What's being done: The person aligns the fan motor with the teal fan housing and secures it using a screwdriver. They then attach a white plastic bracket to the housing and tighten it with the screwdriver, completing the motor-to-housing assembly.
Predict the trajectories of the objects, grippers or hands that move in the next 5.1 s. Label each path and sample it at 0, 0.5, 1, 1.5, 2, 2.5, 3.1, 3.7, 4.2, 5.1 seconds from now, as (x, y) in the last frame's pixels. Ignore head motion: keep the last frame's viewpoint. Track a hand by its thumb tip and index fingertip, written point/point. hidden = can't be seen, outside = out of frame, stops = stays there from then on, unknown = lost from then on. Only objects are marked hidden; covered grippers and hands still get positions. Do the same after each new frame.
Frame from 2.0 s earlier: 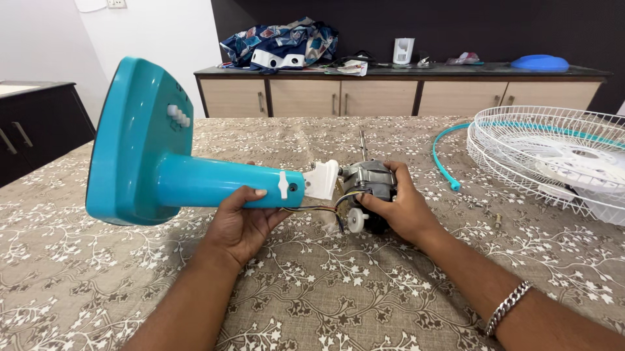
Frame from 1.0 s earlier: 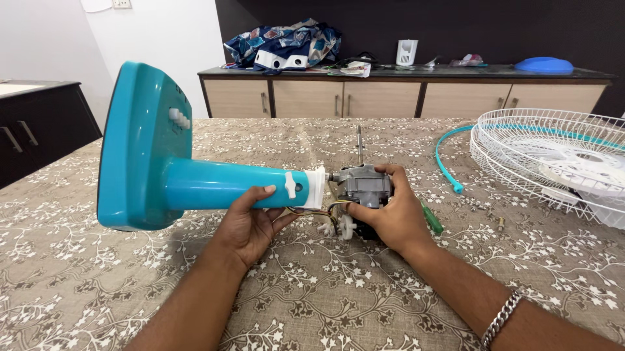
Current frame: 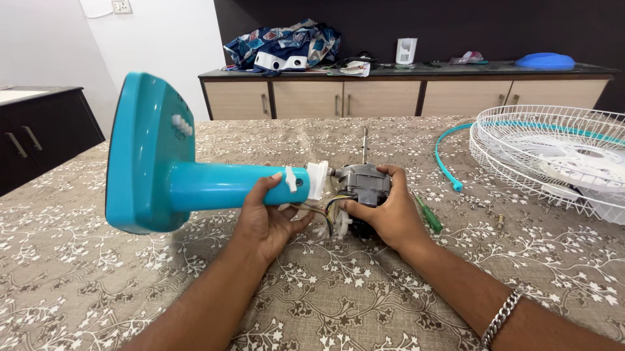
small metal bolt: (501, 221) (501, 221) (501, 221) (501, 221) (501, 221) (501, 198) (351, 204) (311, 235) (328, 216) (325, 175)
left hand: (276, 178)/(285, 180) (275, 179)/(263, 161) (280, 185)/(273, 170) (280, 186)/(290, 183) stops
right hand: (343, 206)/(378, 171) (371, 174)/(393, 165) (390, 169)/(393, 174) (412, 154)/(411, 167) (491, 198)/(515, 209) (498, 189)/(493, 202) (338, 210)/(323, 212) (314, 241)/(309, 257) (332, 209)/(336, 234) (335, 165)/(328, 159)

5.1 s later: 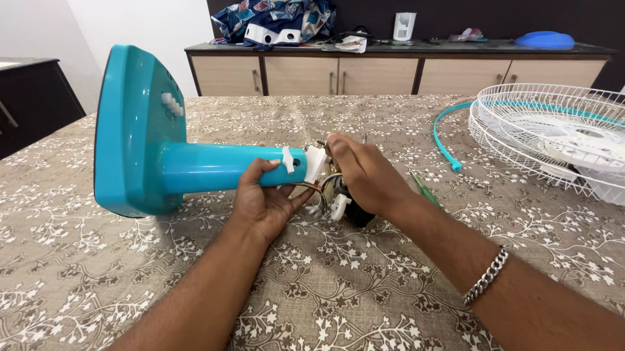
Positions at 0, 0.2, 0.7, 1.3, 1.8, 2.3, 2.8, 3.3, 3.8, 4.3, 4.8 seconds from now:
small metal bolt: (323, 143) (331, 138) (336, 150) (382, 146) (407, 157) (409, 161) (423, 164) (389, 148) (359, 192) (328, 240) (328, 240)
right hand: (332, 137)/(323, 133) (329, 155)/(341, 160) (337, 158)/(356, 170) (387, 142)/(390, 156) (404, 164)/(416, 175) (412, 156)/(417, 171) (420, 171)/(433, 183) (383, 157)/(395, 169) (314, 245)/(341, 246) (322, 255)/(353, 245) (317, 249)/(346, 247)

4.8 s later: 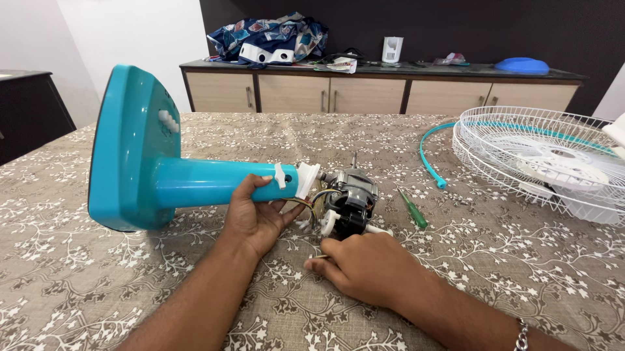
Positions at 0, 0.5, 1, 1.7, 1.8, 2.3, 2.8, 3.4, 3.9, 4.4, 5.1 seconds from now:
teal fan base housing: (163, 174) (165, 174) (165, 174) (164, 173) (163, 175) (165, 173) (165, 172) (166, 172) (167, 170) (166, 170) (178, 164)
small metal bolt: (319, 256) (319, 260) (319, 260) (308, 194) (305, 173) (289, 180) (289, 178) (288, 178) (289, 178) hidden hidden
right hand: (308, 265)/(337, 264) (311, 270)/(339, 268) (311, 266)/(336, 267) (315, 199)/(311, 191) (316, 176)/(307, 172) (296, 177)/(289, 178) (288, 175)/(291, 172) (289, 179)/(289, 162) (293, 181)/(292, 159) (288, 178)/(295, 160) (291, 191)/(303, 165)

